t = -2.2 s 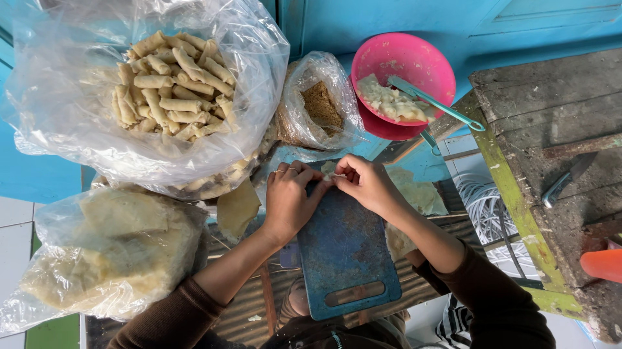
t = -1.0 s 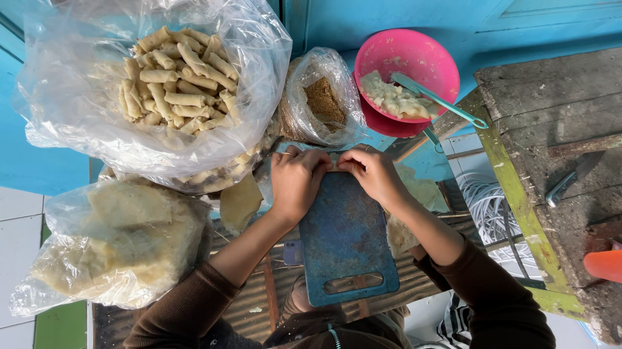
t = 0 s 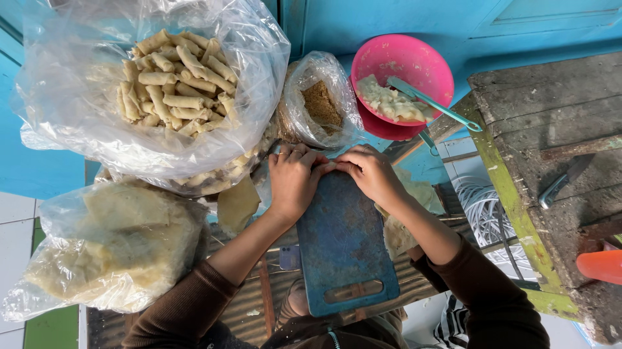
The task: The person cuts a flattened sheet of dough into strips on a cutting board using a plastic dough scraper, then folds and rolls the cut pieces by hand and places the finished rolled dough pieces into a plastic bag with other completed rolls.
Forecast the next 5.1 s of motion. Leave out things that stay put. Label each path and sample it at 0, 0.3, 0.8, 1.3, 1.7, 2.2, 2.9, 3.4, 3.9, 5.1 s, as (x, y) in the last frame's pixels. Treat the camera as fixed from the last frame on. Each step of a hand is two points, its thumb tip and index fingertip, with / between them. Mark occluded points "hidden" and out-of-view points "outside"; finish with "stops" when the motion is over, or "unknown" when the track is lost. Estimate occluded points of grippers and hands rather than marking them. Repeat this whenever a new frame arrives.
small rolled dough piece: (331, 162) (330, 165) (333, 153) outside hidden hidden hidden hidden hidden hidden
thin dough wrapper sheet: (237, 204) (237, 204) (237, 204) (244, 194) (254, 188) (309, 188) (292, 168) (300, 181) (330, 198) (326, 197)
thin dough wrapper sheet: hidden hidden hidden hidden hidden (313, 169) (362, 157) (330, 190) (335, 180) (330, 179)
left hand: (332, 166)/(323, 161) (327, 162)/(315, 159) (284, 182)/(287, 165) (243, 202)/(221, 201) (256, 201)/(244, 185) (302, 176)/(313, 174) (286, 166)/(289, 163) (302, 176)/(300, 173) (322, 200)/(315, 184) (307, 206)/(306, 190)
right hand: (336, 163)/(335, 155) (335, 163)/(333, 156) (337, 152)/(332, 139) (239, 41)/(245, 7) (324, 145)/(320, 118) (326, 186)/(318, 181) (367, 147)/(369, 141) (336, 184)/(334, 168) (342, 183)/(345, 175) (334, 189)/(336, 170)

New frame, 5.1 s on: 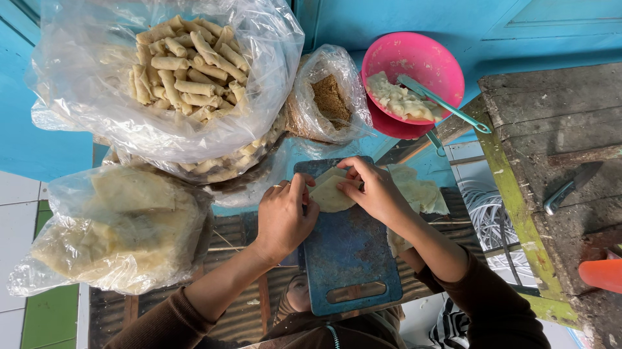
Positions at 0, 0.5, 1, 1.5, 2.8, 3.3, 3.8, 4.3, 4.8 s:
thin dough wrapper sheet: (334, 174) (352, 177) stops
pink plastic bowl of paste: (413, 80) (413, 80) (417, 79) (423, 84) (392, 81) stops
right hand: (338, 185)/(341, 166) (402, 127)/(404, 114) (430, 142)/(413, 120) (401, 132)/(417, 101) (438, 49)/(445, 39) (375, 126)/(376, 106) (376, 124)/(374, 115) stops

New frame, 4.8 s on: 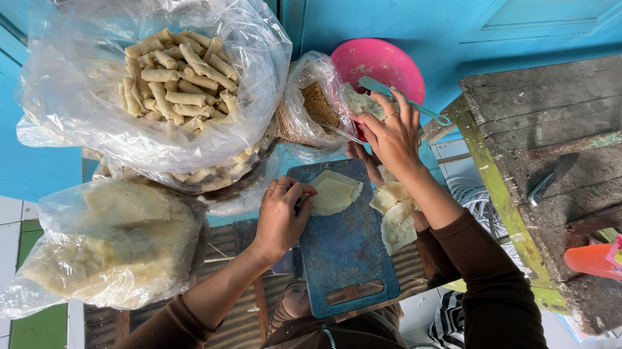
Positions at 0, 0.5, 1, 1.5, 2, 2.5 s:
right hand: (363, 127)/(360, 120) (368, 126)/(367, 122) (354, 175)/(339, 178) (359, 195)/(334, 185) (351, 195)/(327, 185) (366, 180)/(326, 173)

